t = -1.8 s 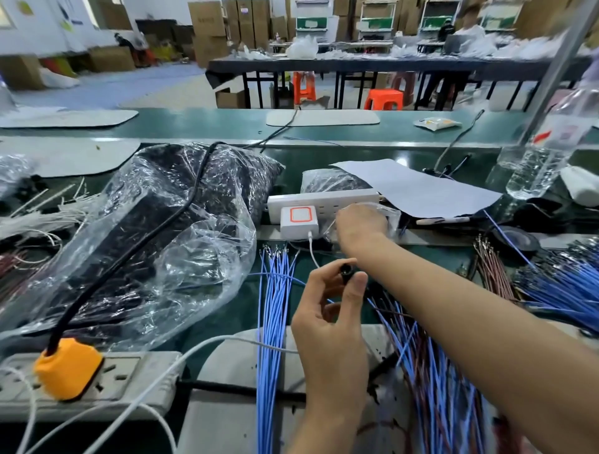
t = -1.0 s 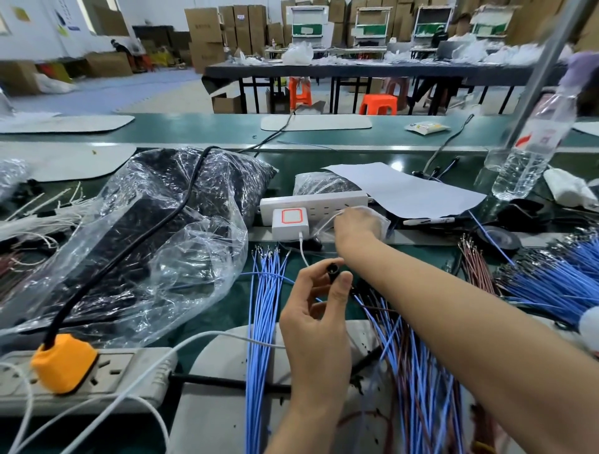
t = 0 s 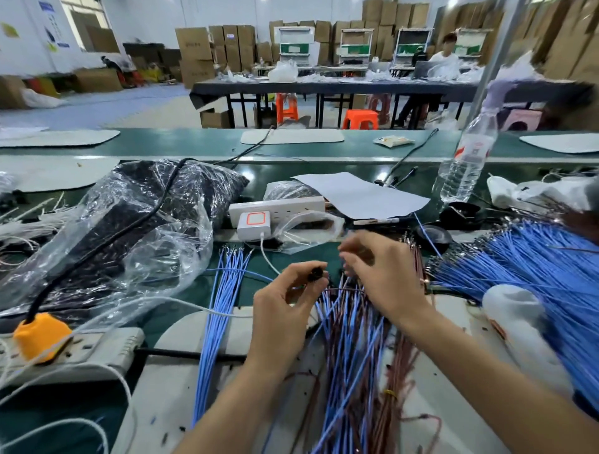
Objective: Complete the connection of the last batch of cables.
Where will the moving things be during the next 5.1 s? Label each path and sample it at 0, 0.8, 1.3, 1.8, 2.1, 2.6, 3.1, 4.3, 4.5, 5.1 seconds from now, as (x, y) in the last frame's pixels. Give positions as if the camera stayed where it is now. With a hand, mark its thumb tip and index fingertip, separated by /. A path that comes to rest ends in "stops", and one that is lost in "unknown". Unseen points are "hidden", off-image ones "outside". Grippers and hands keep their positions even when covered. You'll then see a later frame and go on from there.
black socket with blue and brown wires: (316, 273) (361, 302) (381, 309) (376, 315) (365, 309) (365, 310) (370, 316) (380, 309) (384, 308) (380, 316)
small clear LED bulb: hidden (378, 299) (381, 299) (384, 299) (386, 299) (378, 310) (384, 314) hidden hidden hidden
left hand: (327, 279)/(329, 266) (366, 310)/(370, 292) (383, 310)/(388, 294) (380, 317)/(376, 302) (372, 314)/(369, 297) (370, 316)/(370, 300) (376, 321)/(374, 302) (373, 313)/(370, 299) (378, 312)/(375, 286) (364, 312)/(372, 305)
right hand: (342, 254)/(339, 247) (382, 304)/(380, 294) (371, 312)/(375, 297) (368, 316)/(367, 310) (385, 301)/(384, 293) (386, 313)/(384, 307) (388, 312)/(380, 308) (368, 319)/(378, 295) (374, 313)/(385, 290) (376, 320)/(375, 300)

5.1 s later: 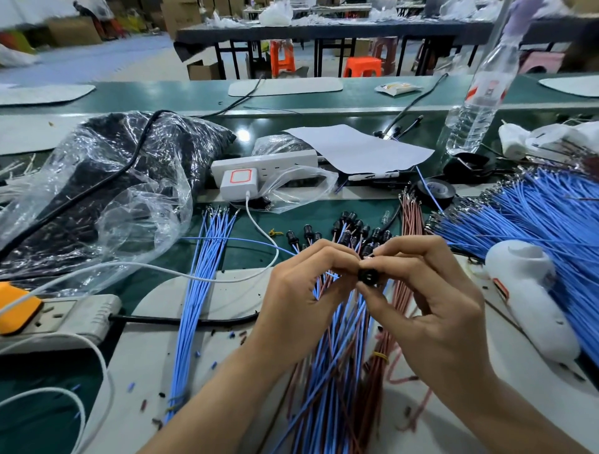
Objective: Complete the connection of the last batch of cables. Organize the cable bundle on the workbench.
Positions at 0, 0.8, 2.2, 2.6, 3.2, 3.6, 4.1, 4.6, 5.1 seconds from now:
black socket with blue and brown wires: (369, 276) (371, 271) (375, 269) (371, 270) (365, 269) (359, 261) (364, 268) (364, 275) (365, 281)
small clear LED bulb: hidden hidden hidden (384, 262) (377, 264) (402, 248) (373, 266) (379, 272) (377, 279)
left hand: (352, 272)/(361, 265) (357, 273)/(359, 261) (371, 274)/(375, 243) (359, 273)/(369, 253) (364, 274)/(368, 256) (355, 265)/(369, 245) (360, 273)/(368, 254) (365, 279)/(366, 262) (367, 285)/(368, 271)
right hand: (363, 281)/(363, 260) (362, 277)/(369, 255) (365, 275)/(376, 257) (391, 266)/(391, 255) (375, 269)/(385, 250) (410, 240)/(416, 236) (369, 267)/(377, 262) (373, 280)/(379, 277) (372, 285)/(380, 284)

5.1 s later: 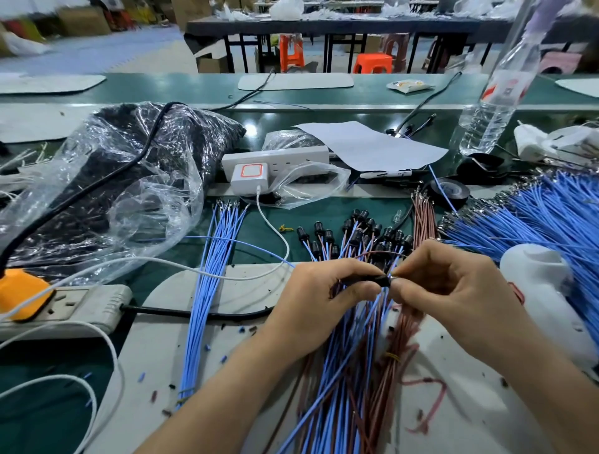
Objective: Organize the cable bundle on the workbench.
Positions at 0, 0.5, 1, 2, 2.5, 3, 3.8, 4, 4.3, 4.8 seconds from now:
black socket with blue and brown wires: (378, 280) (389, 283) (389, 288) (388, 275) (391, 294) (383, 284) (374, 287) (373, 285) (370, 279) (382, 279)
left hand: (380, 284)/(381, 271) (389, 285)/(396, 281) (391, 293)/(397, 282) (386, 280)/(387, 276) (392, 302)/(386, 300) (385, 286)/(379, 285) (377, 287)/(384, 275) (379, 287)/(377, 275) (383, 283)/(381, 271) (387, 277)/(391, 263)
right hand: (386, 285)/(394, 284) (400, 286)/(401, 289) (403, 293)/(398, 288) (402, 272)/(390, 274) (399, 295)/(398, 301) (390, 284)/(388, 292) (386, 290)/(390, 292) (383, 280)/(383, 301) (386, 260)/(378, 300) (387, 259)/(387, 296)

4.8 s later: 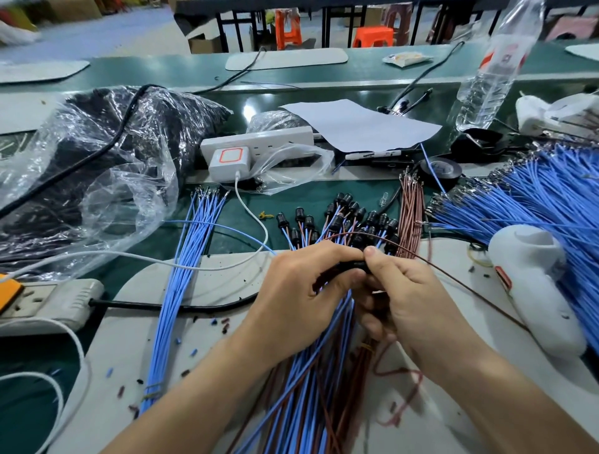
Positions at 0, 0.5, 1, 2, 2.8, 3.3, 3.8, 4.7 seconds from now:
black socket with blue and brown wires: (356, 267) (355, 269) (357, 272) (340, 251) hidden hidden hidden hidden
single brown wire: hidden hidden hidden hidden hidden hidden (436, 229) (487, 180)
left hand: (360, 265)/(366, 250) (359, 269)/(357, 261) (359, 272)/(356, 265) (337, 253)/(351, 241) unknown
right hand: (362, 246)/(360, 286) (361, 249)/(361, 290) (361, 255)/(365, 290) (374, 238)/(377, 268) (384, 239)/(391, 249) (394, 245)/(398, 228) (405, 259)/(410, 273) (447, 200)/(416, 204)

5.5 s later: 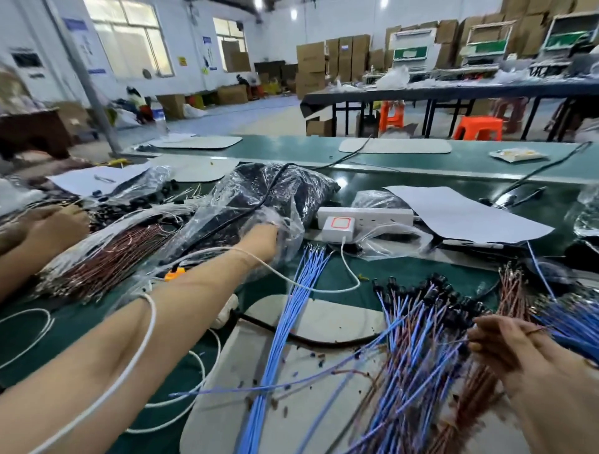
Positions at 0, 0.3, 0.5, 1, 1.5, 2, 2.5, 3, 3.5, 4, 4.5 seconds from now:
single brown wire: (505, 332) (502, 335) (501, 336) (500, 331) (573, 320) (571, 338) (547, 338) (525, 336) (462, 300) (426, 298) (384, 283)
black plastic socket: hidden hidden hidden (306, 354) (432, 319) (437, 323) (437, 326) (446, 333) (509, 314) (530, 310) (460, 331)
left hand: (268, 247)/(273, 244) (256, 241)/(266, 238) (254, 235)/(260, 236) (310, 351)/(309, 377) (428, 327)/(443, 313) (439, 332)/(450, 315) (438, 333)/(445, 316) (455, 340)/(434, 334) (393, 295)/(415, 290) (384, 274)/(380, 257) (445, 329)/(451, 320)
right hand: (502, 322)/(478, 325) (484, 326)/(462, 326) (475, 334)/(461, 333) (475, 340)/(464, 325) (504, 314)/(500, 304) (504, 321)/(487, 307) (488, 325)/(472, 310) (453, 334)/(447, 324) (519, 319)/(514, 312) (530, 309)/(550, 301) (451, 336)/(461, 316)

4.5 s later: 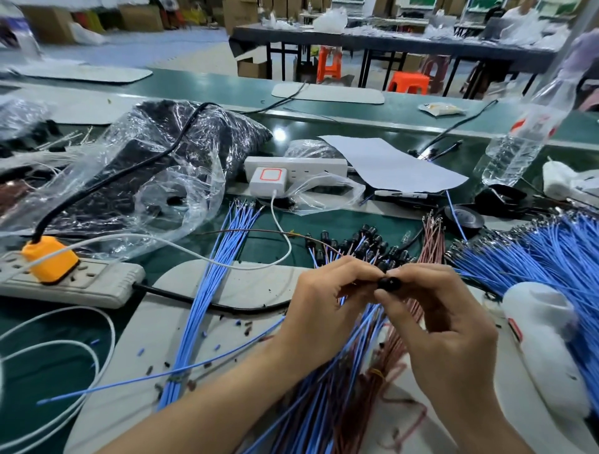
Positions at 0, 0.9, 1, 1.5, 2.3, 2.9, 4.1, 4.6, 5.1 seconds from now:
black plastic socket: (389, 284) (396, 289) (395, 288) (397, 285) (402, 290) (213, 171) (213, 177) (238, 201) (302, 266)
single blue wire: hidden hidden hidden hidden hidden hidden hidden (214, 266) (355, 219)
thin tied bundle of blue wires: (202, 295) (202, 295) (202, 295) (202, 295) (202, 295) (202, 295) (202, 295) (202, 295) (285, 338)
left hand: (375, 282)/(381, 272) (378, 287)/(380, 276) (379, 287)/(381, 276) (377, 283)/(381, 275) (379, 288)/(384, 280) (231, 167)/(231, 173) (227, 178)/(230, 180) (254, 197)/(258, 194) (311, 267)/(317, 249)
right hand: (380, 291)/(391, 269) (384, 299)/(396, 282) (384, 297)/(397, 281) (385, 294)/(393, 275) (388, 294)/(401, 280) (314, 299)/(317, 289) (205, 296)/(210, 301) (178, 317)/(163, 325) (333, 229)/(320, 240)

